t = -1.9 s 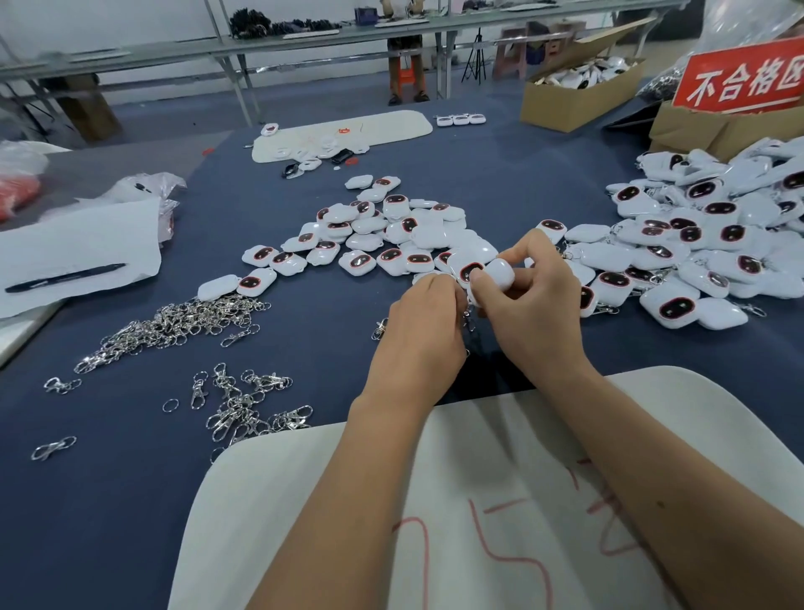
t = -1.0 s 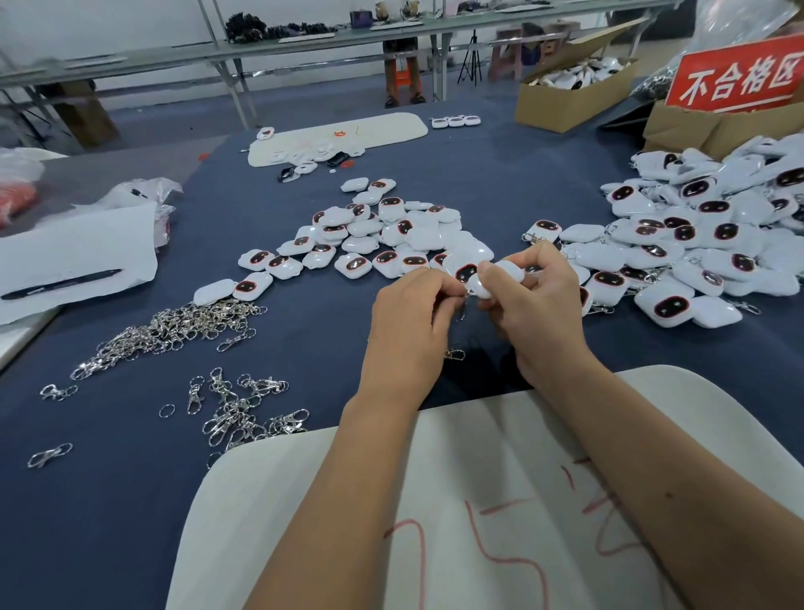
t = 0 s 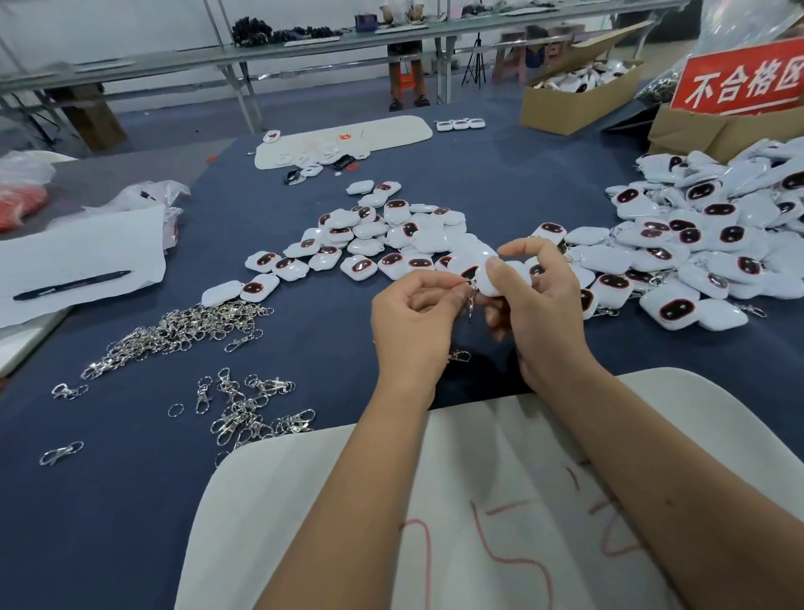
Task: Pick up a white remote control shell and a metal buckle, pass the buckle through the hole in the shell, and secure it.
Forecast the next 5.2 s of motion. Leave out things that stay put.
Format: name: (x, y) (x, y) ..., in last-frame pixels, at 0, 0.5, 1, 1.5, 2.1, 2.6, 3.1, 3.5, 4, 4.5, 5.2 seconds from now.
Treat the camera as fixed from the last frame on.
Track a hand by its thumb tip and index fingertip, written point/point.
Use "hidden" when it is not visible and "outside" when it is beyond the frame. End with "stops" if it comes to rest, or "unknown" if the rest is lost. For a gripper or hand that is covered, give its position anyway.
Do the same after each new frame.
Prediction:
white remote control shell: (501, 278) (485, 277) (479, 268) (485, 277) (479, 271) (479, 274) (482, 273) (511, 266) (579, 261) stops
metal buckle with key ring: (470, 301) (453, 316) (454, 297) (458, 302) (453, 293) (452, 303) (451, 301) (481, 300) hidden hidden hidden
white remote control shell: (465, 269) (465, 269) (465, 269) (465, 269) (465, 269) (465, 269) (465, 269) (465, 269) (476, 295) (476, 301) (486, 292)
metal buckle with key ring: (381, 334) (381, 334) (381, 334) (381, 334) (381, 334) (381, 334) (381, 334) (381, 334) (381, 334) (381, 334) (421, 288)
left hand: (461, 292)/(460, 287) (439, 300)/(458, 304) (449, 282)/(446, 274) (448, 301)/(463, 298) (450, 285)/(447, 276) (444, 292)/(448, 285) (446, 290)/(453, 288) (470, 294)/(475, 286) (443, 305)/(479, 283) (411, 332)/(419, 300) (431, 299)/(416, 302)
right hand: (493, 264)/(499, 260) (470, 265)/(480, 272) (480, 261)/(476, 260) (473, 261)/(476, 275) (479, 261)/(476, 261) (473, 263)/(473, 267) (476, 262)/(476, 265) (497, 249)/(501, 263) (509, 286)/(504, 255) (469, 301)/(462, 261) (460, 276)/(452, 285)

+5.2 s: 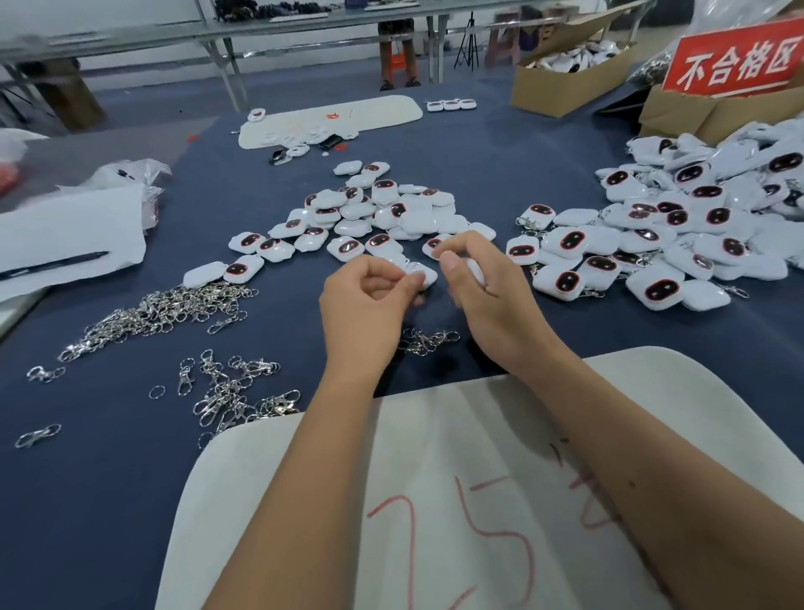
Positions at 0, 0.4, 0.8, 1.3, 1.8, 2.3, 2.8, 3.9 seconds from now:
white remote control shell: (474, 272) (455, 294) (466, 284) (477, 275) (484, 272) (480, 276) (478, 276) (488, 271)
metal buckle with key ring: (408, 268) (424, 297) (429, 302) (438, 290) (442, 288) (439, 284) (433, 285) (441, 281)
left hand: (419, 279)/(403, 283) (420, 295)/(407, 282) (406, 279)/(402, 271) (425, 281)/(433, 284) (429, 276)/(436, 281) (425, 277)/(435, 282) (418, 273)/(431, 281) (426, 265)/(434, 276)
right hand: (448, 255)/(439, 265) (433, 295)/(418, 287) (434, 283)/(430, 291) (445, 269)/(438, 282) (449, 267)/(442, 279) (448, 270)/(442, 279) (445, 276)/(436, 284) (451, 266)/(444, 273)

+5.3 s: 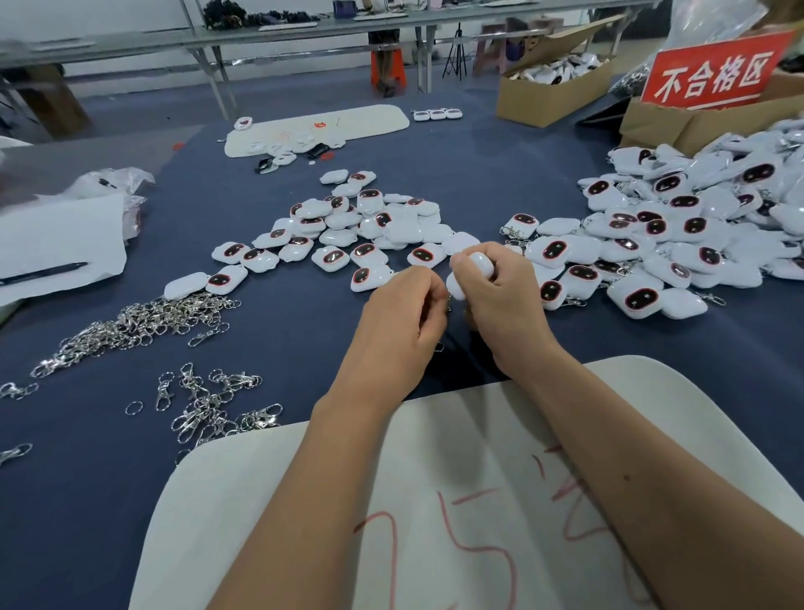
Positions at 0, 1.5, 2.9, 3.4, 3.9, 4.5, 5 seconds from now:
white remote control shell: (470, 273) (477, 274) (460, 255) (445, 266) (451, 263) (448, 269) (457, 260)
metal buckle with key ring: (447, 306) (448, 301) (431, 275) (421, 287) (424, 283) (425, 297) (429, 282)
left hand: (434, 300)/(441, 308) (433, 288)/(442, 295) (426, 275)/(421, 269) (403, 297)/(415, 301) (419, 280)/(410, 274) (401, 290)/(420, 295) (426, 282)/(422, 274)
right hand: (458, 256)/(458, 279) (478, 255)/(463, 273) (455, 244)/(441, 254) (429, 271)/(428, 263) (447, 266)/(432, 251) (433, 270)/(435, 267) (450, 255)/(441, 253)

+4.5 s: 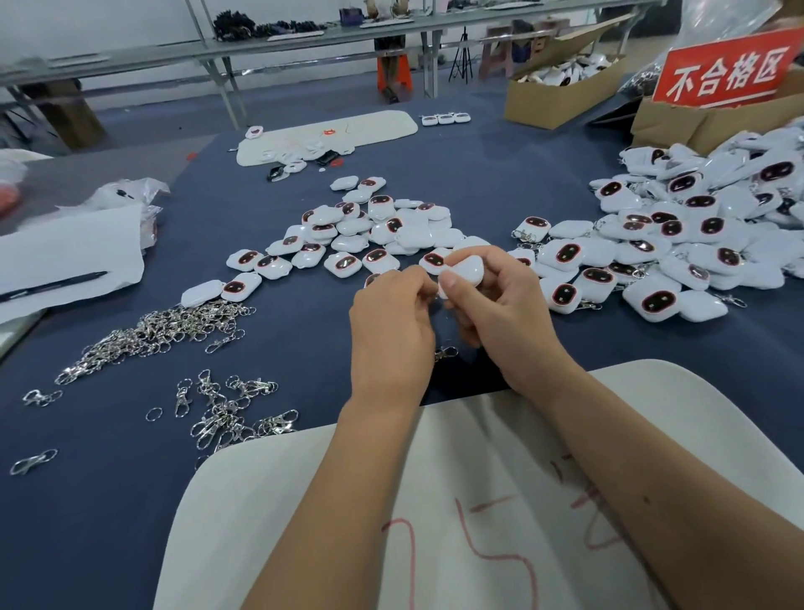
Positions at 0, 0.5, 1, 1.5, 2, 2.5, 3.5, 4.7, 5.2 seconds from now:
white remote control shell: (461, 274) (470, 265) (467, 269) (465, 268) (490, 259) (558, 281) stops
metal buckle with key ring: (438, 302) (442, 287) (423, 295) (434, 293) (459, 280) hidden hidden hidden hidden
white remote control shell: hidden hidden hidden hidden hidden (434, 297) hidden (482, 287) (478, 290)
white remote control shell: (380, 282) (380, 282) (380, 282) (380, 282) (380, 282) (406, 298) (407, 293) hidden hidden
left hand: (414, 296)/(433, 300) (439, 287)/(435, 280) (433, 296)/(434, 293) (423, 290)/(434, 292) (448, 293)/(453, 280) (399, 313)/(406, 281) (419, 315)/(415, 316) (423, 291)/(430, 295) (430, 292)/(437, 298)
right hand: (446, 275)/(448, 272) (463, 260)/(454, 258) (458, 264)/(450, 265) (457, 258)/(449, 264) (478, 250)/(478, 246) (457, 287)/(453, 258) (471, 269)/(449, 289) (445, 280)/(441, 292) (442, 282)/(438, 292)

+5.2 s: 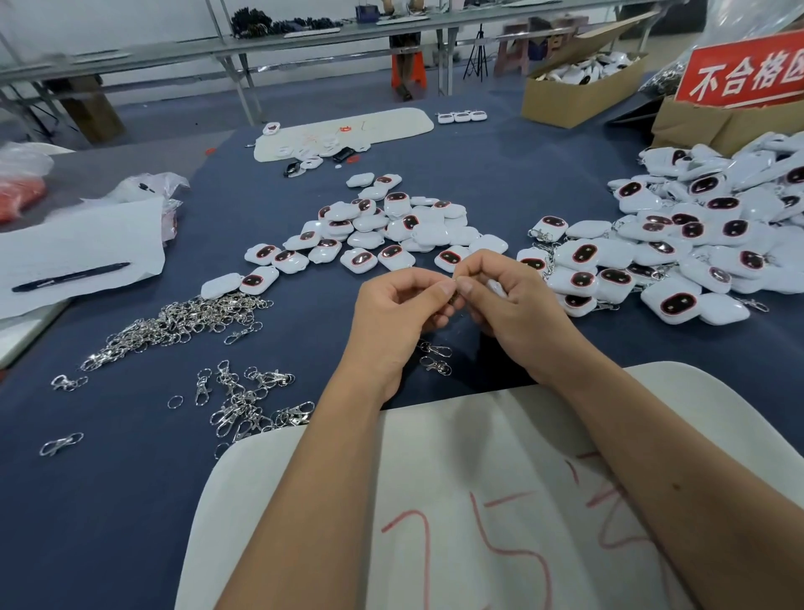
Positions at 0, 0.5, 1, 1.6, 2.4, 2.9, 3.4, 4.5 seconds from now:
metal buckle with key ring: (454, 293) (455, 286) (455, 299) (458, 296) (463, 298) (466, 284) (469, 283) (461, 283)
left hand: (446, 289)/(453, 295) (450, 286)/(453, 290) (448, 283)/(448, 289) (451, 282)/(452, 290) (451, 282)/(452, 293) (457, 275)/(462, 280) (459, 279)/(462, 282) (447, 280)/(454, 287)
right hand: (459, 280)/(455, 289) (463, 278)/(458, 287) (459, 278)/(450, 287) (466, 279)/(455, 282) (469, 276)/(458, 286) (477, 271)/(467, 278) (483, 266)/(467, 272) (477, 276)/(467, 280)

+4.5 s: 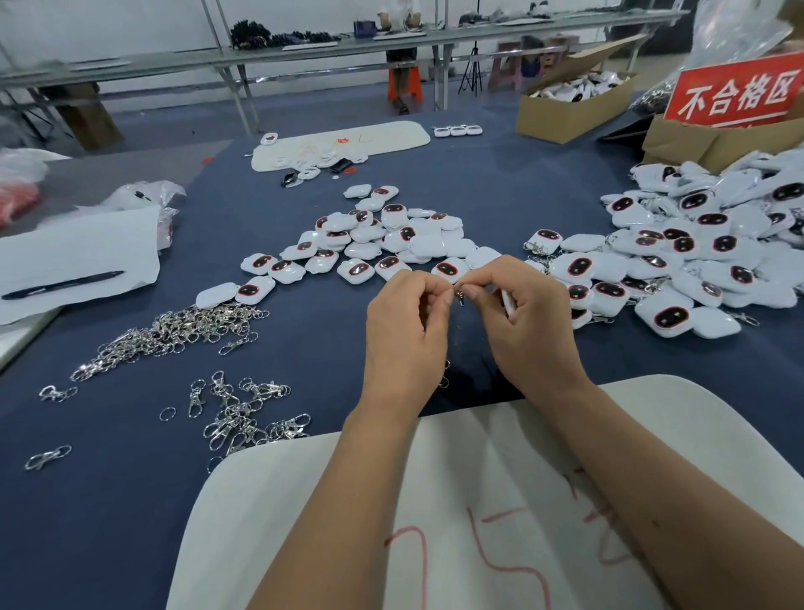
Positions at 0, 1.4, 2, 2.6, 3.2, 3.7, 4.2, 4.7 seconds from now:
white remote control shell: (507, 302) (489, 280) (496, 281) (490, 287) (496, 284) (493, 278) (480, 282) (478, 287)
metal buckle with key ring: (459, 296) (461, 326) (468, 330) (468, 327) (469, 306) (464, 296) (441, 302) (446, 307)
left hand: (444, 292)/(452, 299) (451, 309)/(458, 320) (450, 314)/(460, 325) (446, 311)/(457, 322) (448, 296)/(461, 305) (459, 297)/(463, 286) (436, 287)/(439, 280) (424, 307)/(447, 315)
right hand: (475, 288)/(465, 292) (480, 277)/(476, 262) (475, 274)/(482, 270) (478, 279)/(477, 283) (486, 273)/(485, 280) (478, 275)/(482, 272) (464, 283)/(477, 278) (452, 292)/(477, 285)

